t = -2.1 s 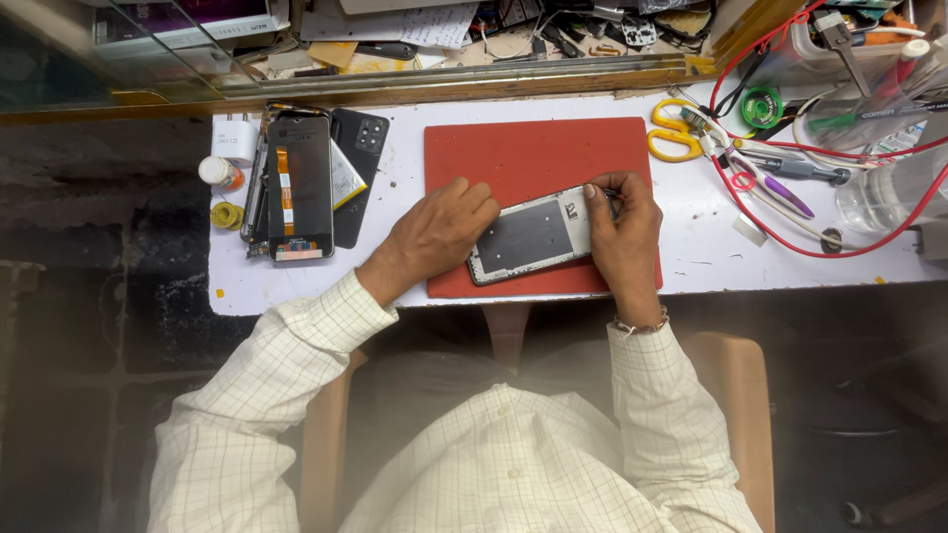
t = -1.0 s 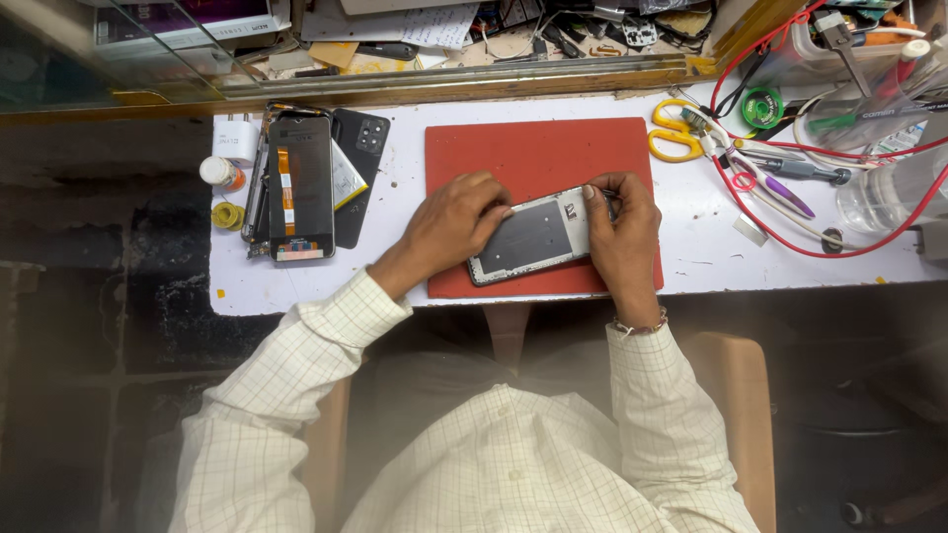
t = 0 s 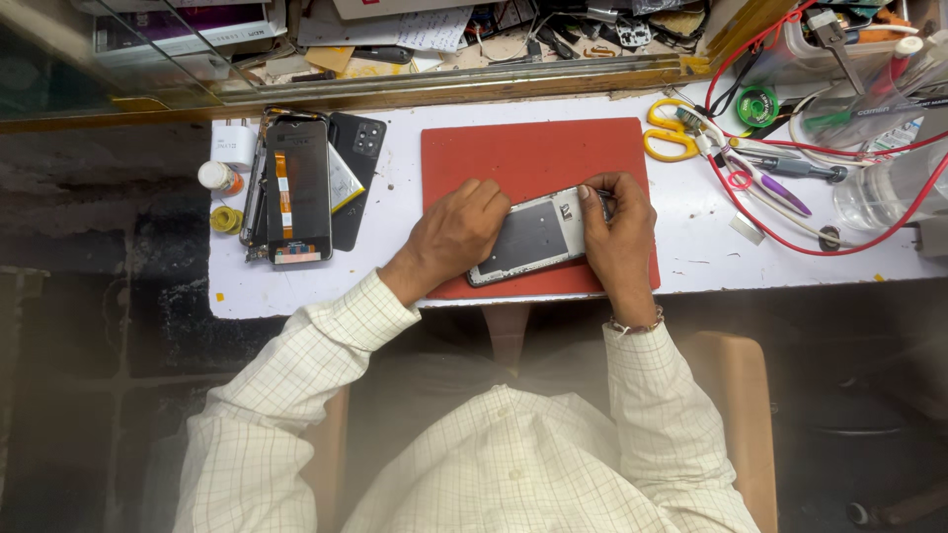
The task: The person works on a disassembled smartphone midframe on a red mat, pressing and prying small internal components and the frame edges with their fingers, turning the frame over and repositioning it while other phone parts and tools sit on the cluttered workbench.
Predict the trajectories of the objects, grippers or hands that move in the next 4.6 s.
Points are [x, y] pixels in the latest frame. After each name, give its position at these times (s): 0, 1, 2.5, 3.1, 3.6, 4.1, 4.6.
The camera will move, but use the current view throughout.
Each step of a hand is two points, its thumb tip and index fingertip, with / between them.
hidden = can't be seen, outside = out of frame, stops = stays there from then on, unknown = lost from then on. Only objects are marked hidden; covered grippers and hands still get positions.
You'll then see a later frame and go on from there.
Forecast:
silver and black smartphone midframe: [536, 235] [537, 236] [555, 226] [559, 227] [557, 230] [524, 239] [530, 241]
left hand: [492, 208]/[493, 215] [508, 194]/[499, 195] [554, 193]/[568, 176] [496, 217]/[476, 193] [514, 222]/[510, 203] [487, 233]/[481, 216] [492, 267]/[521, 200]
right hand: [584, 188]/[590, 189] [586, 187]/[592, 186] [597, 169]/[596, 161] [621, 184]/[622, 181] [615, 189]/[620, 185] [579, 217]/[580, 209] [586, 210]/[589, 202]

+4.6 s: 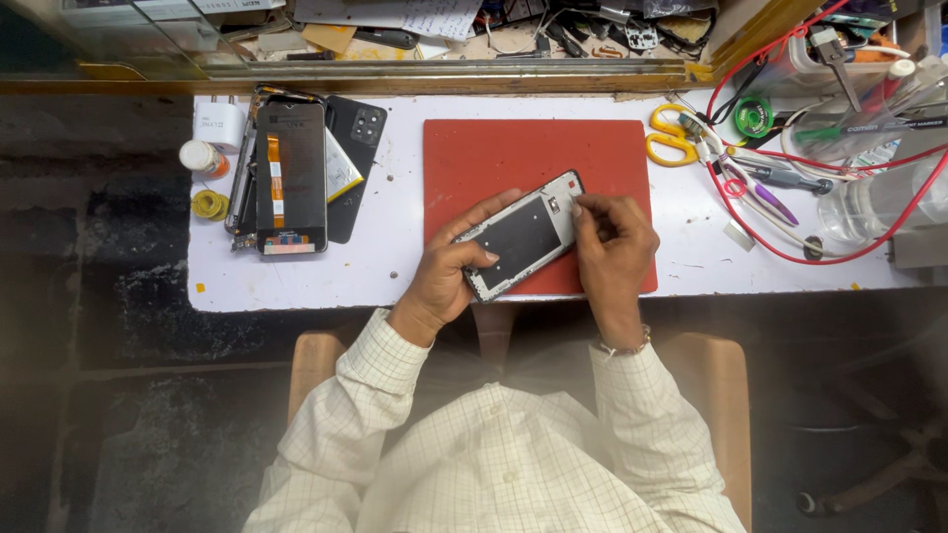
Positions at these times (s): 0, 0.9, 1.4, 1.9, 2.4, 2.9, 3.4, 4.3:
right hand: [579, 208]/[582, 200] [584, 185]/[585, 179] [567, 188]/[569, 185] [537, 201]/[537, 197] [522, 213]/[525, 211] [525, 211]/[527, 209] stops

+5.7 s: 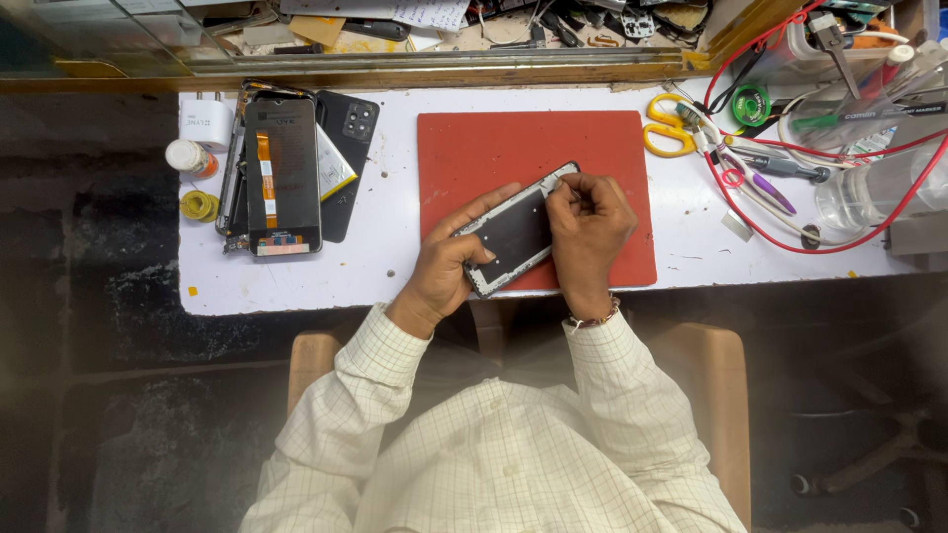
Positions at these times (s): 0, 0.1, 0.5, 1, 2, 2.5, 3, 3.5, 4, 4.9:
right hand: [563, 185]/[563, 182] [564, 186]/[563, 183] [559, 186]/[561, 184] [548, 193]/[550, 193] [566, 179]/[569, 179] [579, 170]/[581, 171] [577, 172]/[579, 175] [577, 173]/[581, 173] [565, 178]/[567, 178] [519, 214]/[520, 211]

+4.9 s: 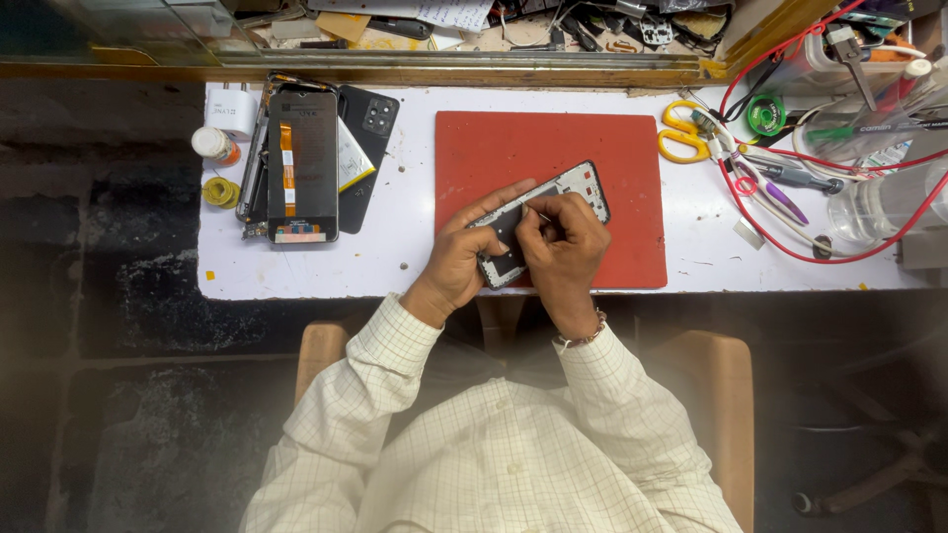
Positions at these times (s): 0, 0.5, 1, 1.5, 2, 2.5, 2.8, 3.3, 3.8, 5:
right hand: [532, 210]/[533, 207] [536, 201]/[538, 201] [534, 205]/[535, 204] [537, 205]/[535, 204] [540, 202]/[539, 201] [544, 199]/[545, 197] [548, 196]/[548, 194] [549, 194]/[549, 190] [558, 189]/[557, 185] [587, 176]/[587, 173]

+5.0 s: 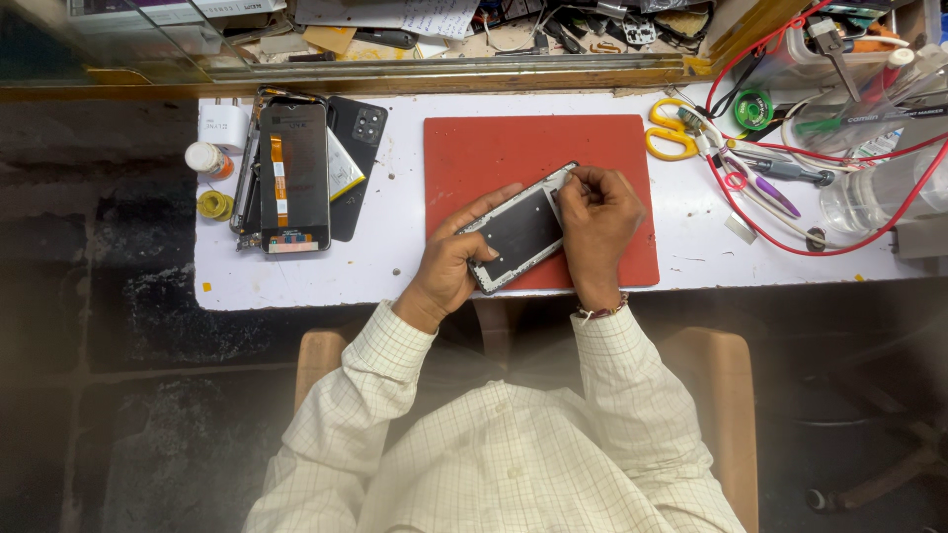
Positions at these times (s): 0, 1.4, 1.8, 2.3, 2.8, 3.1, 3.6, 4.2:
right hand: [574, 178]/[573, 176] [554, 189]/[553, 190] [542, 196]/[545, 195] [520, 211]/[525, 213] [505, 222]/[509, 223] [542, 195]/[544, 193] [519, 207]/[521, 207] [501, 223]/[502, 220]

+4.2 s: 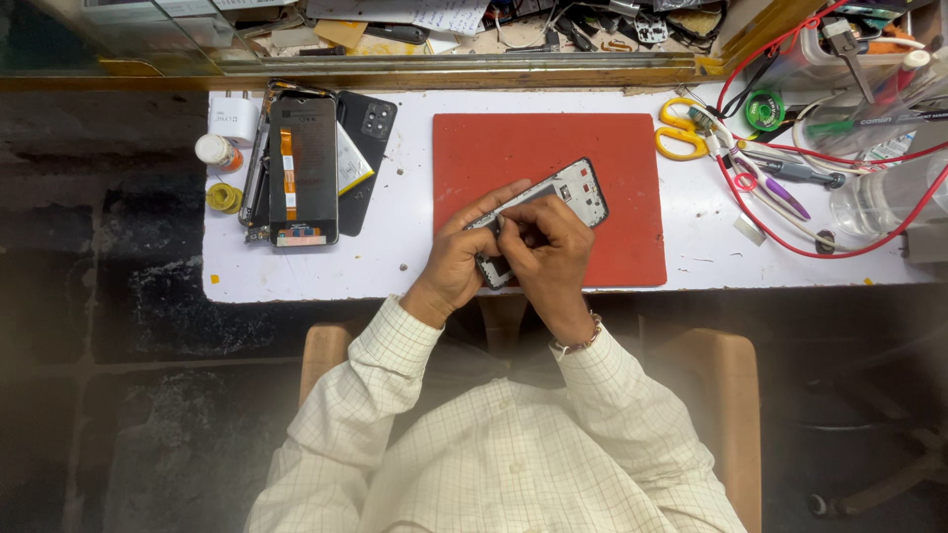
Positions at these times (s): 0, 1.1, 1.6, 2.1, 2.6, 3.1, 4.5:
right hand: [509, 219]/[511, 215] [550, 191]/[549, 187] [590, 167]/[591, 166] [587, 169]/[589, 166] [583, 174]/[581, 173] [588, 169]/[587, 167] [588, 168]/[588, 167]

